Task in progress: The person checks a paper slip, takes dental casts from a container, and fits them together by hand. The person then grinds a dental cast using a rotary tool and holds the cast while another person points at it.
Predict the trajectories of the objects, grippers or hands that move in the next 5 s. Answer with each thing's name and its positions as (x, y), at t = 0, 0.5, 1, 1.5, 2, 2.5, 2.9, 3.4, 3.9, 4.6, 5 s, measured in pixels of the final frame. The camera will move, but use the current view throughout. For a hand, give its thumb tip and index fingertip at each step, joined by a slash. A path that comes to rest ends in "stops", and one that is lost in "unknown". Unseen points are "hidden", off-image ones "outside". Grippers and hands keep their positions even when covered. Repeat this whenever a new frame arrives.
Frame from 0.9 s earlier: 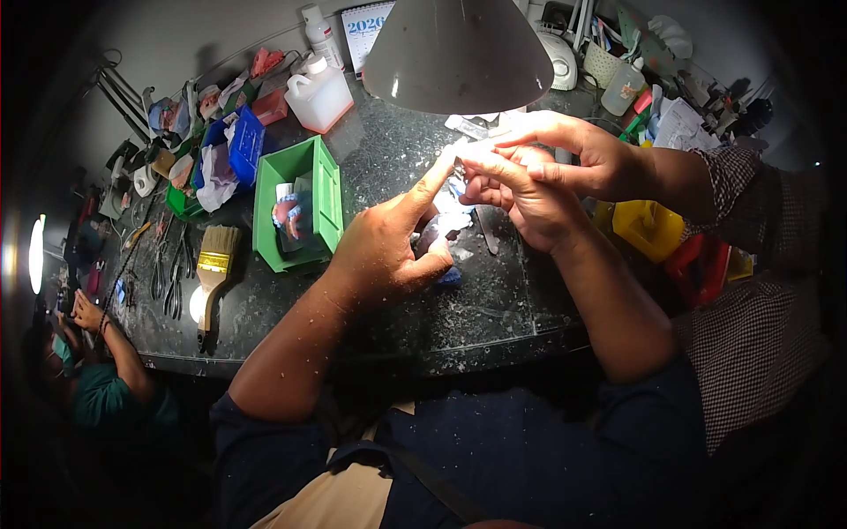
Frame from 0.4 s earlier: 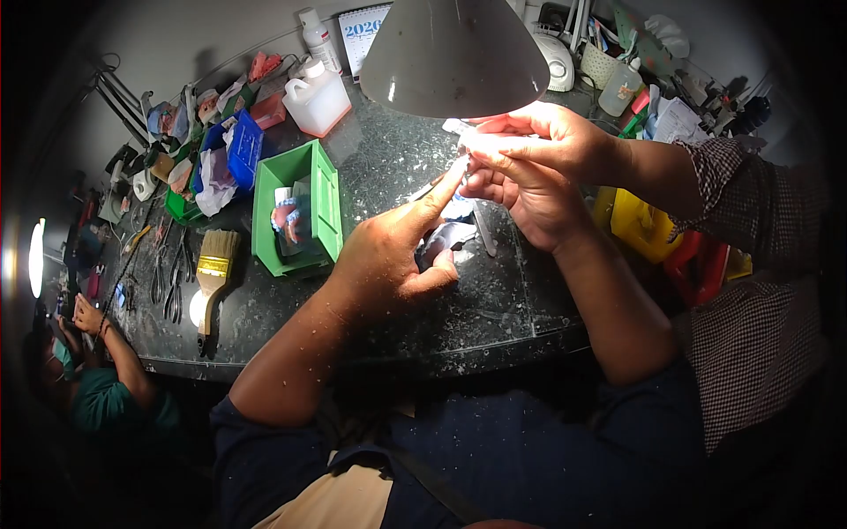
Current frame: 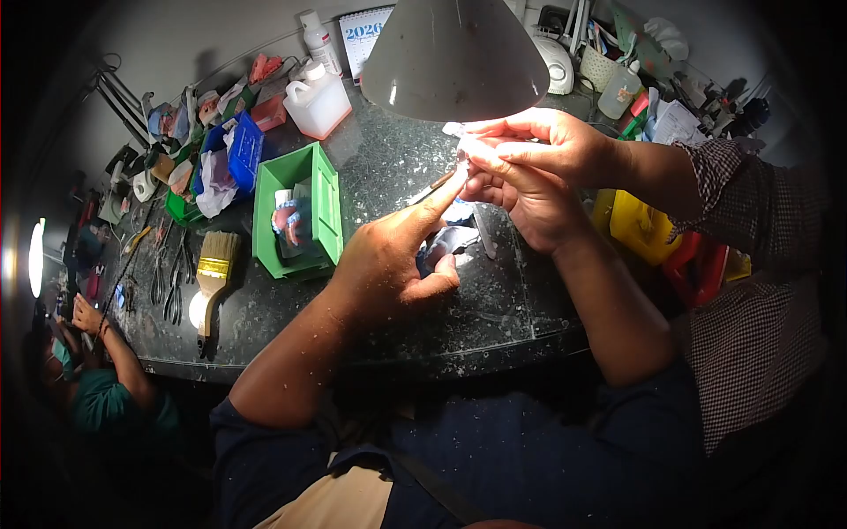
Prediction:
pale lavender dental cast: (446, 243) (430, 223) (431, 226) (437, 232) (426, 217) (393, 218) (400, 217) (405, 231) (400, 242) (384, 209) (398, 222)
small dental prosthesis piece: (463, 155) (447, 183) (445, 198) (463, 182) hidden hidden hidden (457, 162) (455, 161) (435, 187) (434, 194)
left hand: (439, 259)/(461, 173) (428, 241)/(430, 163) (426, 243)/(427, 170) (432, 250)/(442, 178) (423, 232)/(429, 168) (375, 191)/(420, 177) (410, 212)/(431, 159) (416, 227)/(441, 167) (377, 203)/(444, 175) (422, 200)/(423, 189) (429, 217)/(423, 208)
right hand: (487, 155)/(463, 151) (464, 189)/(446, 184) (458, 205)/(445, 197) (476, 176)/(464, 182) (516, 149)/(470, 177) (511, 134)/(479, 169) (494, 139)/(480, 169) (464, 162)/(452, 183) (464, 161)/(452, 183) (448, 194)/(437, 202) (449, 188)/(436, 185)

